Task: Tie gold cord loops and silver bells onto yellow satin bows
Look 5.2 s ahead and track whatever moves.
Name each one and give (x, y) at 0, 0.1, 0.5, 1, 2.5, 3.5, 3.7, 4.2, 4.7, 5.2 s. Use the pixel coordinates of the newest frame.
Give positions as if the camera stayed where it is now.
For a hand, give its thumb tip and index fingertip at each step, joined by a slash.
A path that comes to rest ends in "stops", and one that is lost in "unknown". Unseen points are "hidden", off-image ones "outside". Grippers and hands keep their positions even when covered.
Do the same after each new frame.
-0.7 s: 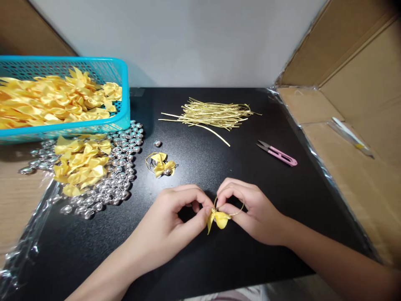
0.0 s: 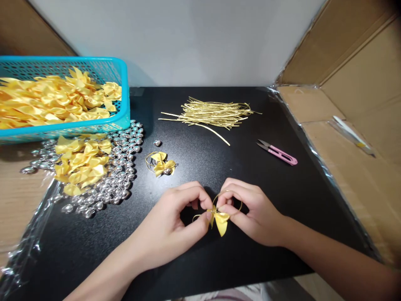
yellow satin bow with gold cord loop and bell: (219, 220) (219, 220) (217, 219) (218, 219) (215, 221) (218, 210) (220, 213) (220, 213) (219, 212) (215, 211)
left hand: (207, 213)/(209, 221) (206, 215)/(209, 222) (205, 212)/(208, 221) (209, 216)/(210, 225) (207, 203)/(198, 218) (205, 202)/(210, 205) (206, 204)/(211, 209) (208, 206)/(212, 209) (211, 200)/(208, 212) (211, 205)/(208, 207)
right hand: (223, 206)/(225, 216) (223, 206)/(224, 216) (222, 204)/(225, 215) (222, 206)/(224, 216) (219, 208)/(221, 216) (220, 202)/(225, 209) stops

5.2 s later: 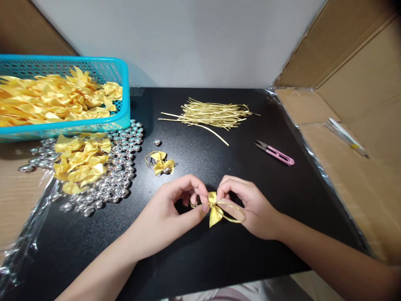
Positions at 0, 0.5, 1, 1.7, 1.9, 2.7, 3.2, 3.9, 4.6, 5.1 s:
yellow satin bow with gold cord loop and bell: (214, 209) (214, 211) (213, 210) (211, 212) (209, 212) (214, 196) (212, 196) (212, 200) (216, 198) (214, 203)
left hand: (210, 203)/(207, 205) (209, 197)/(209, 201) (215, 210)/(208, 212) (211, 195)/(194, 218) (212, 205)/(194, 221) (217, 205)/(193, 215) (219, 212)/(194, 221) (204, 197)/(193, 225) (173, 251)/(184, 256) (216, 198)/(193, 219)
right hand: (216, 202)/(221, 208) (217, 201)/(221, 208) (217, 201)/(221, 208) (215, 203)/(220, 209) (216, 205)/(220, 211) (215, 216)/(217, 206) (218, 202)/(219, 209) (217, 203)/(220, 207) (222, 197)/(225, 202) (218, 204)/(222, 208)

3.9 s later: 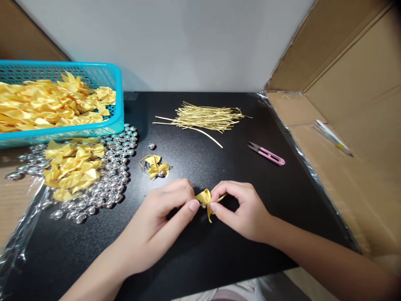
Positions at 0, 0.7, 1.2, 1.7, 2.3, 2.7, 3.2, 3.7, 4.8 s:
left hand: (197, 199)/(188, 227) (166, 251)/(178, 258) (210, 199)/(188, 222) (213, 206)/(179, 217) (204, 201)/(180, 217) (207, 202)/(179, 217) (208, 203)/(177, 218) (207, 204)/(177, 219) (201, 202)/(175, 216)
right hand: (211, 205)/(214, 209) (216, 198)/(219, 204) (212, 206)/(216, 209) (208, 212)/(213, 203) (211, 212)/(219, 201) (214, 207)/(230, 199) (214, 207)/(235, 200) (214, 207)/(236, 199) (211, 209)/(218, 213)

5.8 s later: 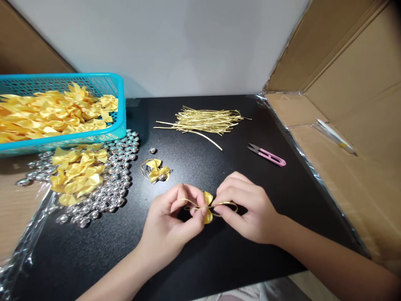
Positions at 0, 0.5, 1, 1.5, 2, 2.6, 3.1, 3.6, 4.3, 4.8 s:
left hand: (203, 208)/(175, 219) (205, 204)/(177, 215) (205, 204)/(179, 213) (206, 205)/(179, 217) (205, 204)/(174, 222) (206, 205)/(177, 221) (211, 205)/(182, 216) (214, 203)/(184, 213) (213, 204)/(183, 215) (211, 207)/(181, 222)
right hand: (215, 207)/(218, 214) (218, 203)/(220, 212) (218, 203)/(223, 213) (220, 204)/(221, 215) (220, 199)/(222, 211) (215, 204)/(216, 213) (212, 206)/(213, 212) (214, 205)/(210, 209) (210, 207)/(209, 206) (211, 207)/(205, 204)

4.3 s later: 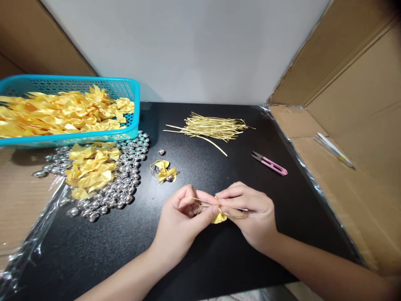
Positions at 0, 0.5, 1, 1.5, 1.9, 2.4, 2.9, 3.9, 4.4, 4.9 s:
yellow satin bow with gold cord loop and bell: (219, 213) (220, 212) (223, 209) (223, 208) (224, 209) (223, 208) (220, 207) (219, 203) (216, 201) (210, 197)
left hand: (219, 207)/(191, 214) (216, 209)/(189, 221) (213, 197)/(190, 212) (212, 196)/(189, 212) (213, 197)/(192, 212) (213, 197)/(191, 213) (209, 197)/(190, 214) (209, 200)/(188, 213) (224, 209)/(213, 191) (219, 206)/(209, 185)
right hand: (217, 208)/(216, 207) (216, 209)/(212, 206) (218, 201)/(216, 202) (220, 202)/(217, 203) (222, 203)/(224, 201) (226, 203)/(228, 196) (222, 203)/(227, 195) (226, 200)/(232, 198) (225, 205)/(230, 202) (225, 208)/(228, 202)

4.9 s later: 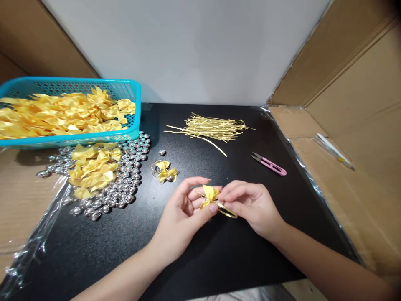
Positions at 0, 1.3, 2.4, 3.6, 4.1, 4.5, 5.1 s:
yellow satin bow with gold cord loop and bell: (210, 197) (212, 204) (213, 208) (210, 205) (209, 204) (210, 200) (212, 197)
left hand: (219, 205)/(209, 186) (220, 206)/(219, 195) (225, 218)/(221, 205) (219, 209)/(222, 206) (214, 207)/(218, 210) (216, 200)/(217, 203) (207, 195)/(212, 197)
right hand: (224, 207)/(227, 202) (222, 205)/(220, 202) (219, 206)/(216, 201) (221, 208)/(214, 211) (225, 207)/(221, 210) (251, 179)/(254, 174) (265, 163)/(268, 158)

